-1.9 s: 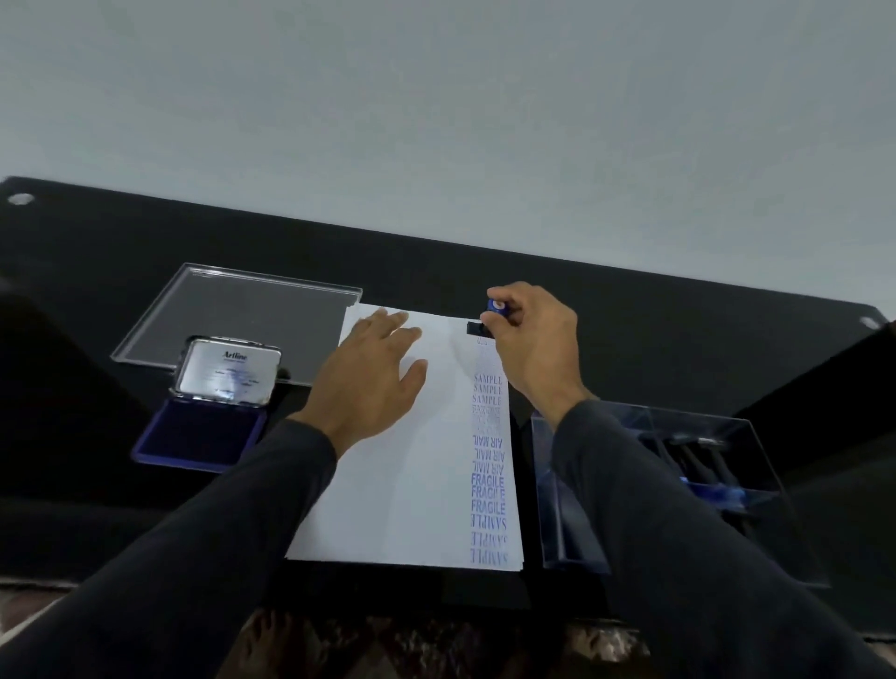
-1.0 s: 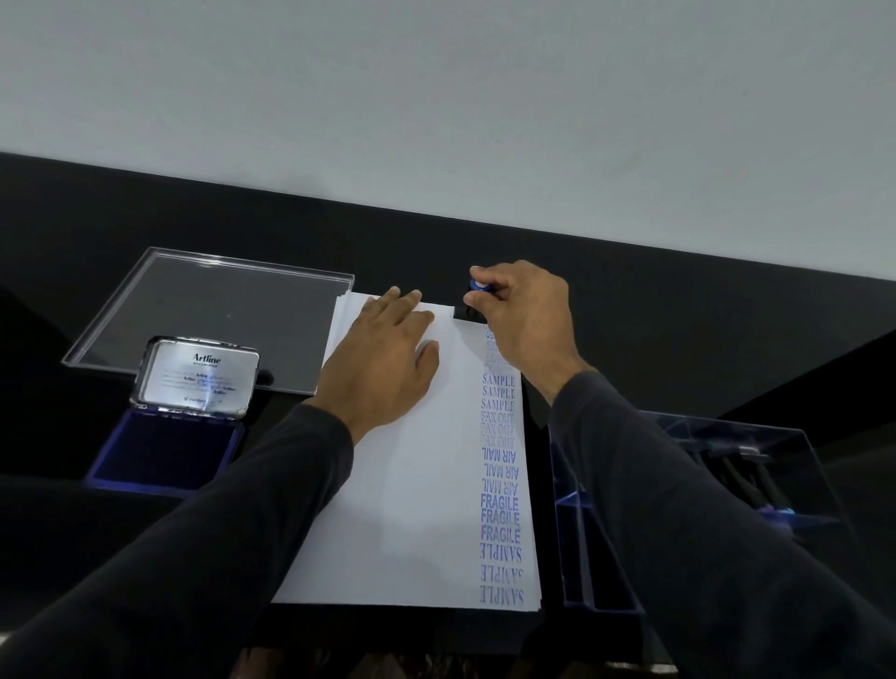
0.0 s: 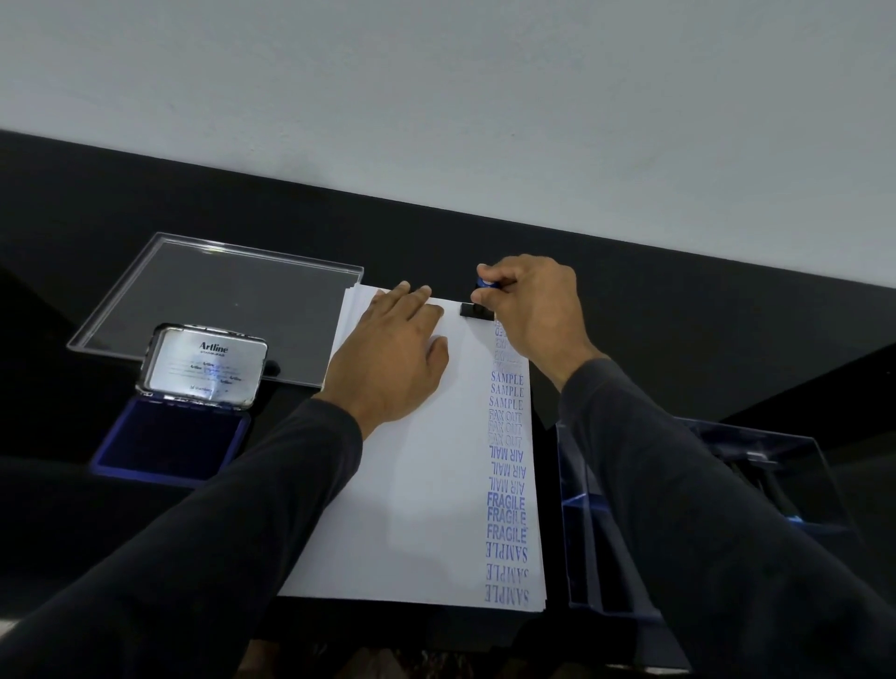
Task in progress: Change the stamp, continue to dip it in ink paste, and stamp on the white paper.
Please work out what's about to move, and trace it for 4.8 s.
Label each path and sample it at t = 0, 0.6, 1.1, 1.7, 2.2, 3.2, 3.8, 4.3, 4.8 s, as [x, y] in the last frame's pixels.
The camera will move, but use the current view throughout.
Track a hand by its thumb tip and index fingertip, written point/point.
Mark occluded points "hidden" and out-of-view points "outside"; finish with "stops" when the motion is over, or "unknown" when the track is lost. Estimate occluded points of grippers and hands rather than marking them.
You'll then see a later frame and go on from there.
black rubber stamp with blue cap: [483, 297] [482, 296] [482, 297] [481, 297] [482, 298] [481, 296] [480, 297] [524, 297] [516, 306]
right hand: [477, 291]/[482, 272] [477, 289]/[481, 272] [478, 288]/[482, 275] [480, 289]/[481, 278] [479, 290]/[481, 277] [480, 289]/[481, 278] [480, 288]/[481, 280] [546, 286]/[548, 274] [538, 298]/[541, 287]

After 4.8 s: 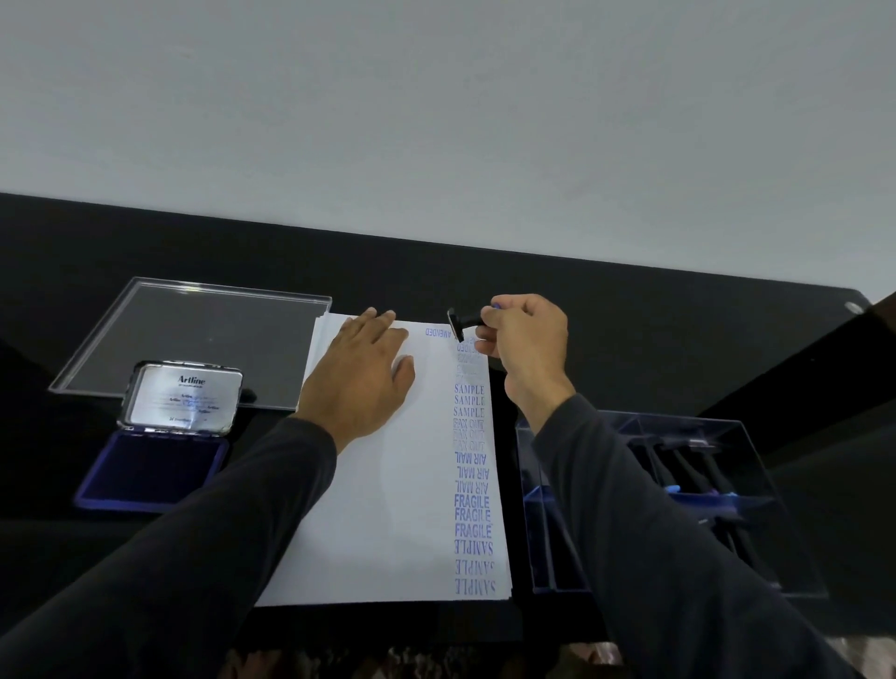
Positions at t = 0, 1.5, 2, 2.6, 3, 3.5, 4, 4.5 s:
black rubber stamp with blue cap: [470, 322] hidden hidden [654, 487] [654, 487] [654, 487] [654, 487] hidden
black rubber stamp with purple cap: hidden hidden hidden hidden hidden hidden [659, 533] [627, 506]
left hand: [408, 354]/[400, 327] [573, 468]/[560, 422] [571, 470]/[558, 426] [570, 471]/[558, 433] [567, 472]/[556, 437] [566, 471]/[556, 438] [566, 471]/[555, 439] [521, 475]/[504, 427]
right hand: [491, 314]/[493, 304] [629, 464]/[627, 456] [620, 457]/[617, 452] [642, 539]/[641, 538] [632, 555]/[631, 532] [628, 560]/[634, 533] [647, 533]/[646, 488] [619, 500]/[622, 470]

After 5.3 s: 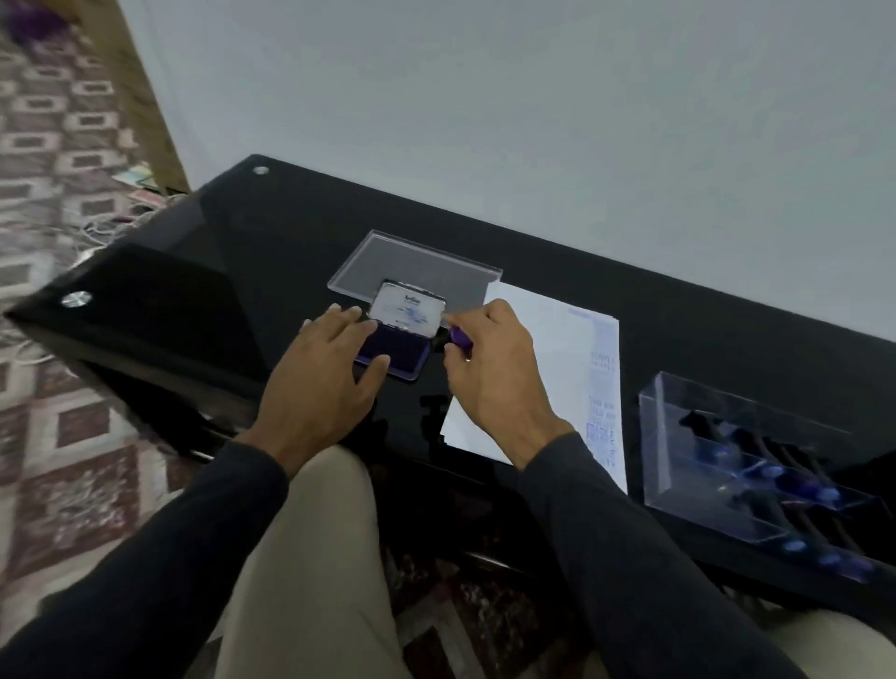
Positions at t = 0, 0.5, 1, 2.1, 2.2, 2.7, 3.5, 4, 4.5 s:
black rubber stamp with purple cap: [454, 339] [396, 327] [388, 319] [383, 326] stops
left hand: [381, 358]/[369, 321] [350, 356]/[335, 322] [350, 363]/[340, 334] stops
right hand: [455, 344]/[448, 320] [398, 323]/[391, 304] [386, 316]/[383, 301] [382, 319]/[379, 315] [383, 323]/[379, 315] [383, 318]/[380, 313] [389, 326]/[386, 333] [390, 329]/[384, 319] [384, 323]/[384, 323]

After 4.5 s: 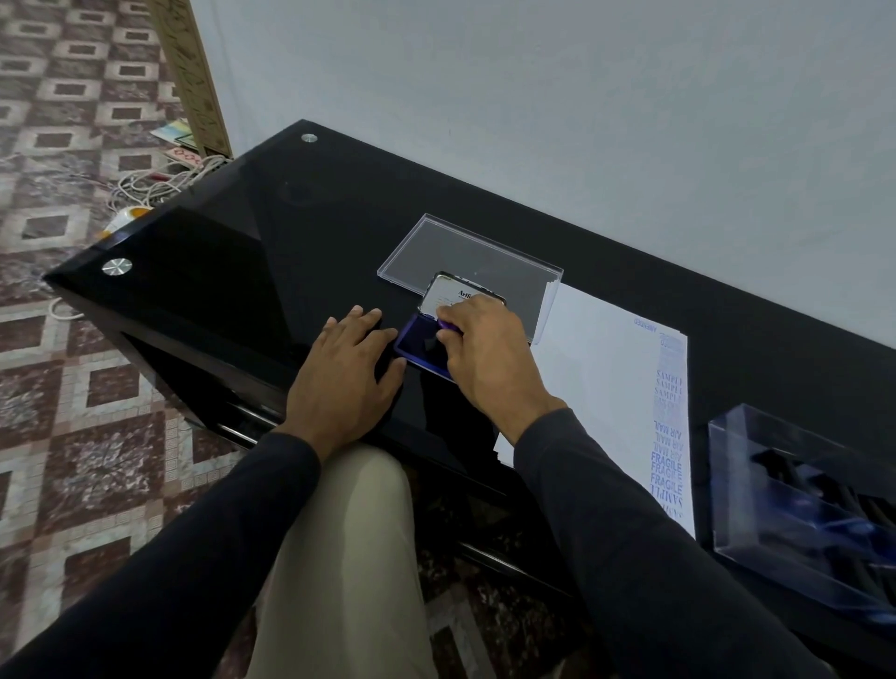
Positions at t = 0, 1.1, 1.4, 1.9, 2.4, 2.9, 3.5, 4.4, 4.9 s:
black rubber stamp with purple cap: [441, 333] [516, 314] [621, 326] [699, 316] [673, 310] [663, 314] stops
left hand: [400, 359]/[392, 326] [448, 352]/[438, 314] [545, 347]/[538, 310] [623, 334]/[616, 307] stops
right hand: [444, 325]/[443, 324] [519, 315]/[520, 286] [627, 323]/[627, 299] [705, 310]/[709, 293] [683, 300]/[683, 288] [671, 302]/[673, 289] [664, 304]/[670, 292] [659, 303]/[664, 299] [661, 307]/[665, 300]

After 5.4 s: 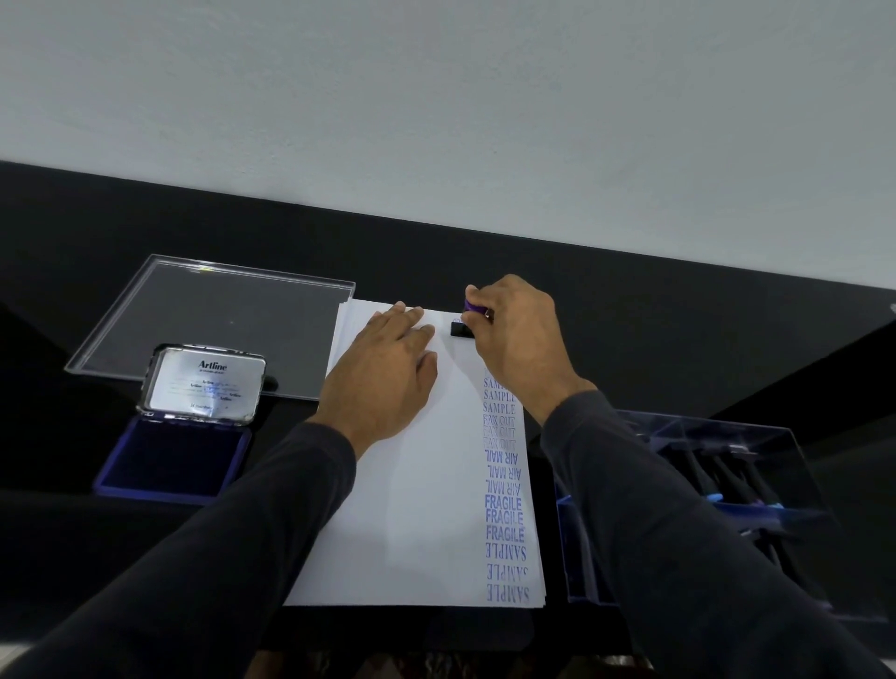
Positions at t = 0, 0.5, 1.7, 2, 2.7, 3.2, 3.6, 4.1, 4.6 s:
black rubber stamp with purple cap: [470, 316] [470, 315] [488, 304] [519, 308] [515, 318] [512, 310] [400, 332] [189, 407] [134, 449]
left hand: [432, 346]/[426, 317] [432, 347]/[426, 317] [432, 347]/[427, 319] [430, 347]/[425, 318] [433, 349]/[426, 319] [433, 348]/[423, 312] [308, 384]/[298, 336] [90, 469]/[84, 417] [85, 494]/[86, 442]
right hand: [466, 309]/[474, 291] [468, 303]/[473, 287] [493, 291]/[496, 277] [543, 312]/[539, 301] [536, 324]/[533, 312] [537, 318]/[534, 303] [434, 329]/[422, 314] [221, 390]/[203, 375] [148, 444]/[131, 419]

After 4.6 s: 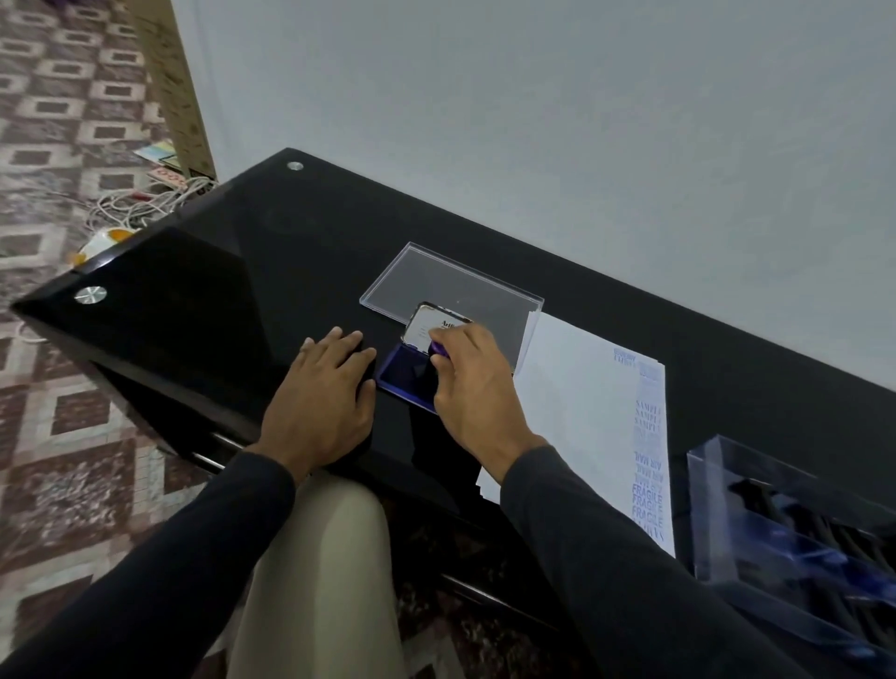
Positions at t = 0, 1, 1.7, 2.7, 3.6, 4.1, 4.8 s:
black rubber stamp with purple cap: [431, 357] [426, 360] [427, 361] [427, 362] [429, 362] [440, 353] [634, 356]
left hand: [371, 381]/[370, 349] [371, 380]/[369, 352] [370, 380]/[369, 349] [371, 380]/[369, 348] [369, 380]/[368, 352] [369, 375]/[369, 340] [536, 367]/[538, 337]
right hand: [441, 357]/[435, 338] [431, 351]/[423, 339] [429, 356]/[425, 340] [432, 357]/[429, 346] [433, 357]/[429, 345] [442, 351]/[442, 329] [639, 353]/[644, 331]

